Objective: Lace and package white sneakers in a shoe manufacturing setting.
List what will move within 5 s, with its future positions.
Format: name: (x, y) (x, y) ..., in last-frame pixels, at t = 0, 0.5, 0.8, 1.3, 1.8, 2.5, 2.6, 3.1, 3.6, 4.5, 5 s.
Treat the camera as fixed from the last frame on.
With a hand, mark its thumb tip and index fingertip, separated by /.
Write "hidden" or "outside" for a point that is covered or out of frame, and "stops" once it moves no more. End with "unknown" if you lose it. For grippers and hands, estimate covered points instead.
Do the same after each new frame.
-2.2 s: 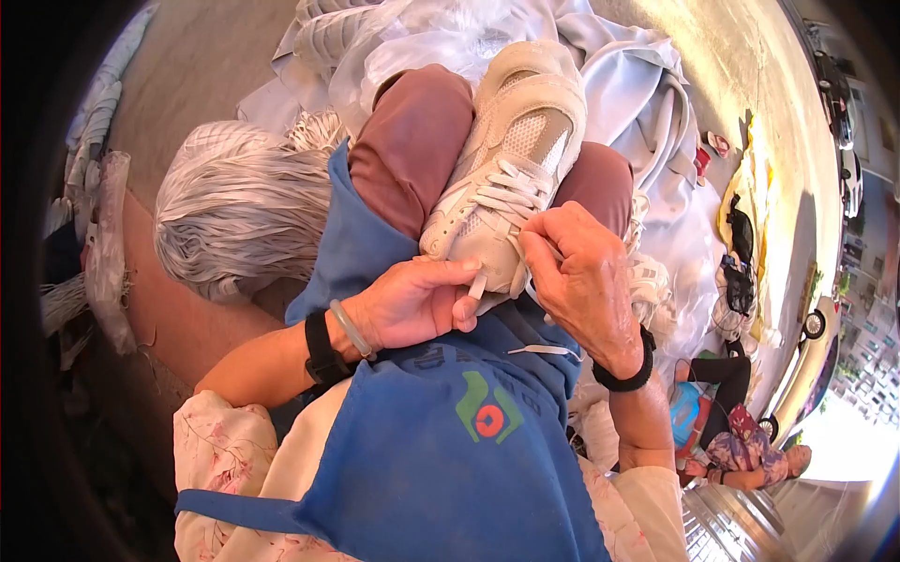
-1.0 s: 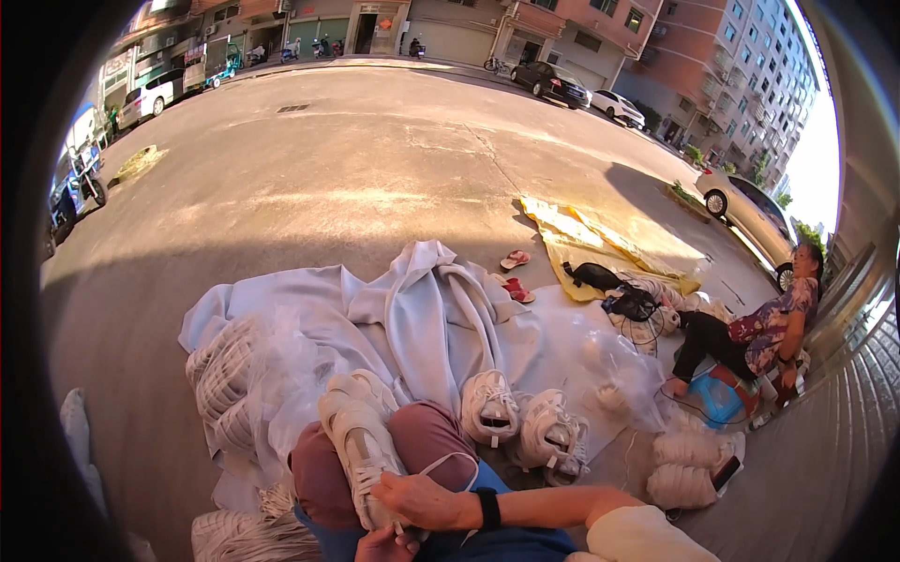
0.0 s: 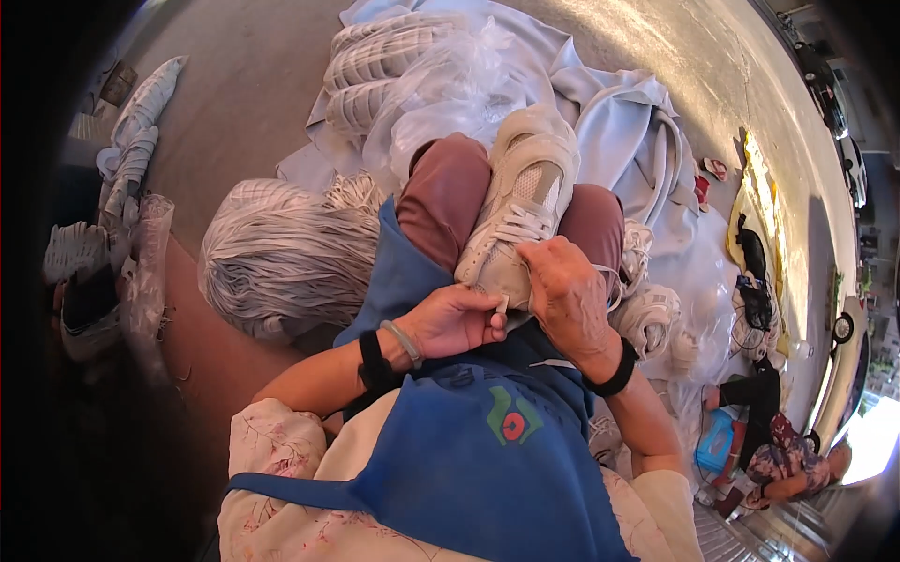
white mesh sneaker: (522, 208) (517, 220) (517, 217) (517, 217) (518, 214) (517, 228) stops
white flat shoelace: (517, 232) (518, 238) (520, 238) (519, 233) (515, 231) (515, 256) (516, 258) (505, 255) (510, 252) (522, 240) (523, 242)
left hand: (495, 292)/(511, 295) (493, 305)/(507, 308) (494, 303)/(510, 306) (496, 302)/(512, 303) (497, 302)/(511, 306) (451, 261)/(475, 301) (485, 270)/(499, 302) (200, 255)/(210, 264) (155, 214)/(171, 182) (494, 258)/(495, 249) (492, 257)/(492, 250)
right hand: (538, 270)/(524, 248) (535, 272)/(525, 255) (530, 272)/(521, 255) (521, 261)/(517, 246) (518, 261)/(514, 248) (385, 383)/(377, 370) (345, 435)/(336, 412) (546, 309)/(557, 285) (531, 295)/(540, 281) (531, 273)/(532, 265) (537, 276)/(537, 270)

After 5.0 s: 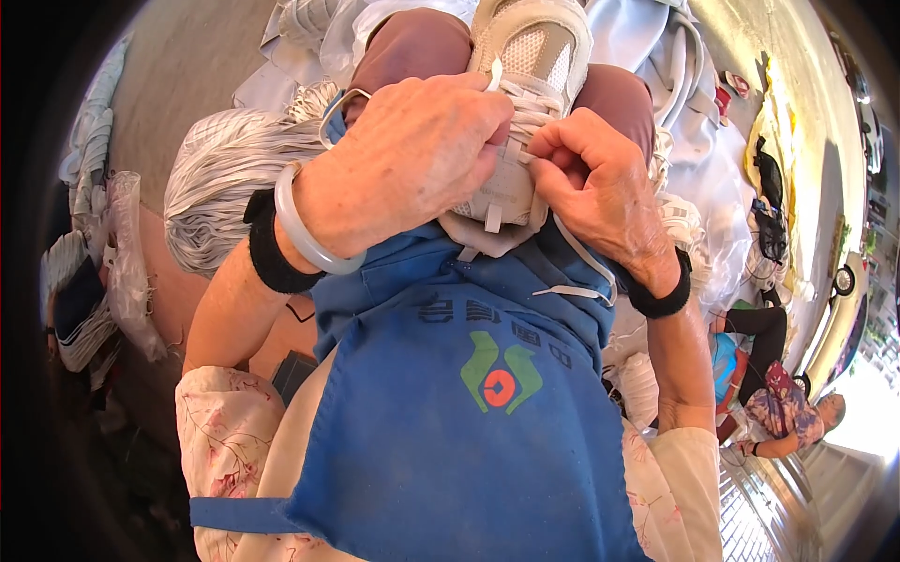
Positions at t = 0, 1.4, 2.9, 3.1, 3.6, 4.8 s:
white flat shoelace: (523, 124) (508, 137) stops
left hand: (478, 144)/(478, 136) (401, 136)/(417, 122) (434, 145)/(437, 146) (437, 127)/(441, 130) (439, 129)/(439, 121) (449, 148)/(449, 120)
right hand: (544, 171)/(544, 163) (559, 206)/(560, 180) (615, 232)/(612, 215) (564, 257)/(558, 243) (587, 220)/(581, 200) (569, 178)/(569, 178)

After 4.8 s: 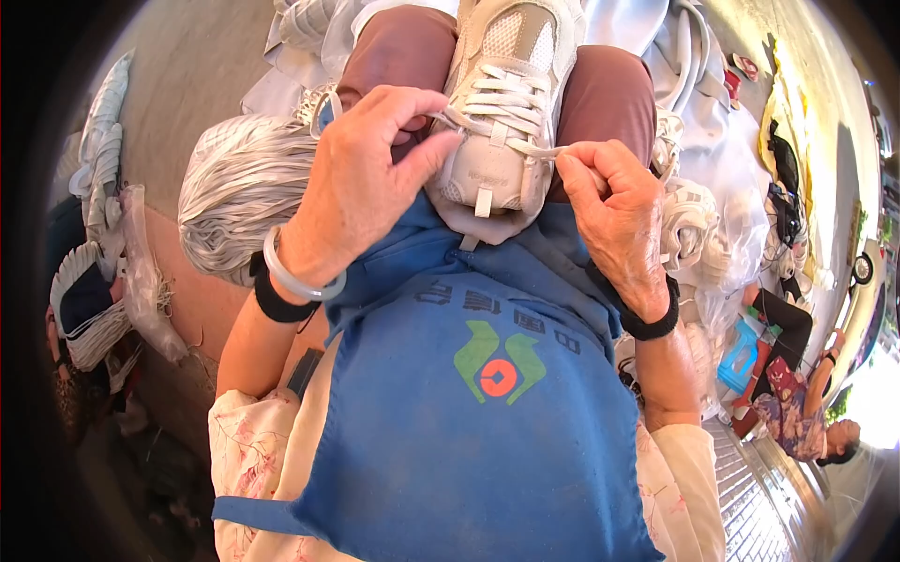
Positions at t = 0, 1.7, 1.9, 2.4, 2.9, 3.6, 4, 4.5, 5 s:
white mesh sneaker: (503, 105) (511, 101) (508, 96) (504, 92) (513, 84) (511, 94) stops
white flat shoelace: (502, 122) (506, 113) (504, 112) (492, 109) (568, 140) (549, 177) (520, 160) (505, 176) (497, 175)
left hand: (443, 138)/(441, 110) (516, 226)/(516, 215) (512, 245)/(510, 238) (518, 321)/(509, 321) (566, 424)/(561, 406) (499, 257)/(505, 280) (529, 364)/(526, 359) (434, 218)/(444, 206) (447, 207)/(477, 251)
right hand: (568, 161)/(569, 161) (557, 171)/(561, 146) (555, 174)/(554, 147) (537, 171)/(534, 158) (481, 249)/(477, 253) (532, 400)/(507, 383) (504, 217)/(464, 226) (462, 333)/(464, 326) (529, 293)/(511, 281)

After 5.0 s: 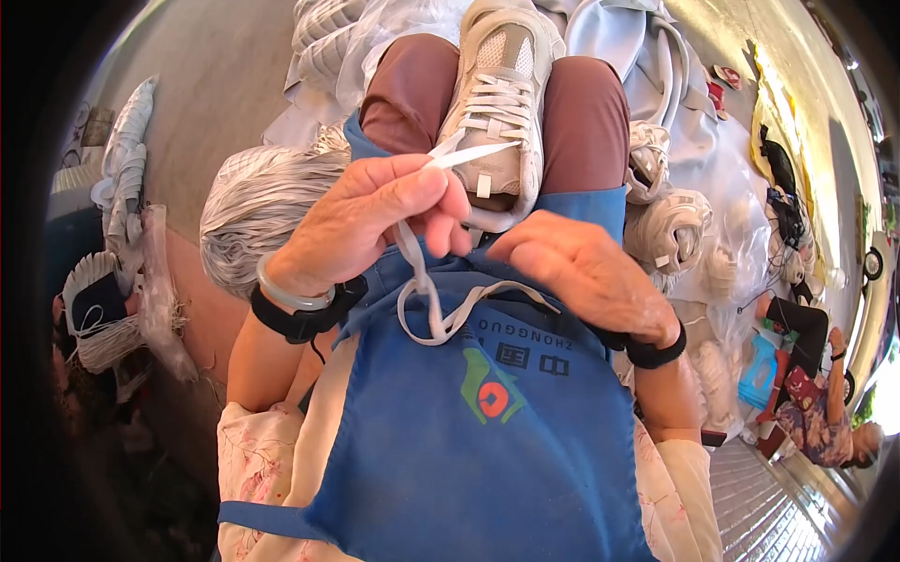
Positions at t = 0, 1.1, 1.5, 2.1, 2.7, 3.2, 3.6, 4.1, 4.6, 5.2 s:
white flat shoelace: (478, 148) (490, 115) (487, 112) (496, 111) (499, 112) (499, 110) (497, 114) (495, 113) (498, 111) (492, 107)
left hand: (436, 166)/(464, 210) (112, 177)/(120, 166) (359, 130)/(382, 101) (425, 131)/(423, 129) (439, 121)/(431, 126) (454, 120)/(444, 129) (454, 135)/(444, 122) (429, 150)/(442, 122) (428, 141)/(452, 130) (442, 142)/(448, 136)
right hand: (516, 254)/(502, 255) (669, 86)/(643, 75) (617, 152)/(608, 135) (575, 199)/(573, 191) (574, 185)/(571, 182) (555, 147)/(556, 147) (537, 153)/(539, 149) (504, 184)/(528, 171) (511, 176)/(512, 151) (492, 172)/(499, 156)

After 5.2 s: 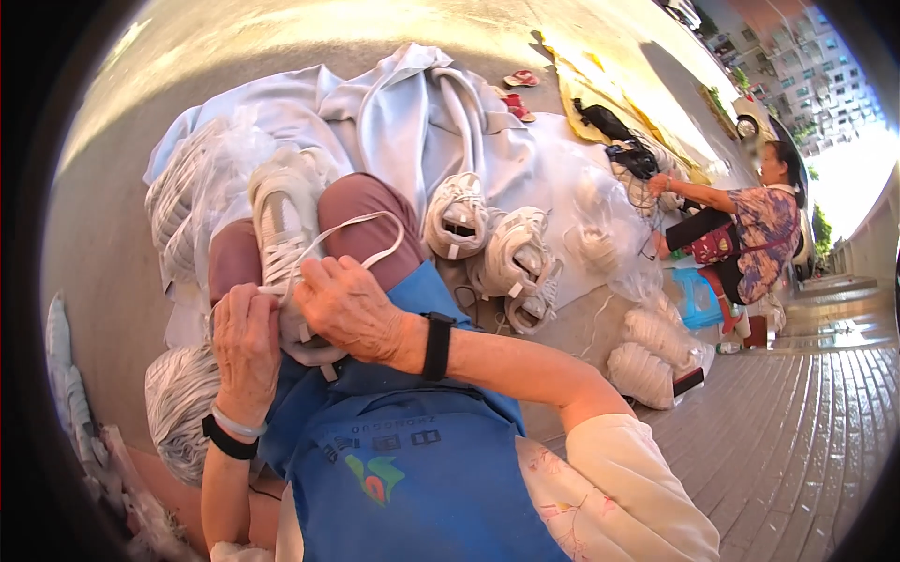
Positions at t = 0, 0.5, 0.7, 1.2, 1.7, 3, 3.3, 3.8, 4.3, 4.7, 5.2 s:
white mesh sneaker: (291, 249) (291, 256) (291, 256) (291, 256) (293, 262) (296, 269) (290, 274) (290, 274) (295, 268) (297, 267) (300, 261)
white flat shoelace: (291, 264) (292, 269) (293, 263) (292, 264) (289, 284) (309, 268) (312, 265) (312, 266) (313, 262) stops
left hand: (272, 310)/(271, 305) (333, 348)/(330, 346) (301, 331)/(299, 295) (309, 309)/(313, 284) (365, 401)/(404, 393) (256, 326)/(273, 330) (253, 325)/(264, 326) (251, 331)/(252, 325) (264, 313)/(269, 305) (262, 305)/(265, 300) (263, 298)/(266, 294)
right hand: (317, 313)/(314, 298) (291, 308)/(287, 315) (291, 294)/(293, 290) (289, 301)/(289, 300) (307, 374)/(271, 350) (332, 269)/(337, 262) (360, 217)/(359, 214) (379, 285)/(387, 273) (399, 244)/(393, 250) (368, 304)/(373, 299) (384, 311)/(372, 302)

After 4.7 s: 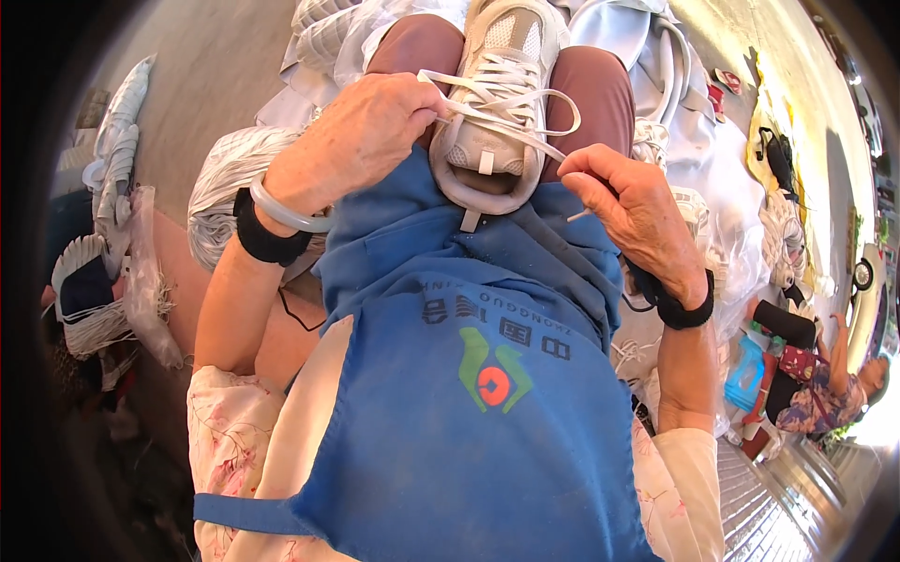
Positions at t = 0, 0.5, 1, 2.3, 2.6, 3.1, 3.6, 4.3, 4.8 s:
white flat shoelace: (502, 103) (505, 101) (504, 99) (498, 95) (503, 98) (510, 89) (529, 89) (498, 105) (498, 105)
left hand: (432, 109)/(434, 107) (435, 103)/(438, 102) (442, 109)/(446, 108) (438, 125)/(454, 104) (450, 133)/(467, 116) (454, 118)/(466, 109) (513, 96)/(505, 90) (288, 274)/(291, 293) (356, 396)/(379, 407)
right hand: (572, 178)/(573, 177) (576, 196)/(566, 179) (582, 172)/(569, 159) (546, 153)/(564, 136) (530, 170)/(545, 159) (540, 159)/(534, 137) (517, 150)/(523, 140) (637, 100)/(637, 96) (650, 101)/(650, 100)

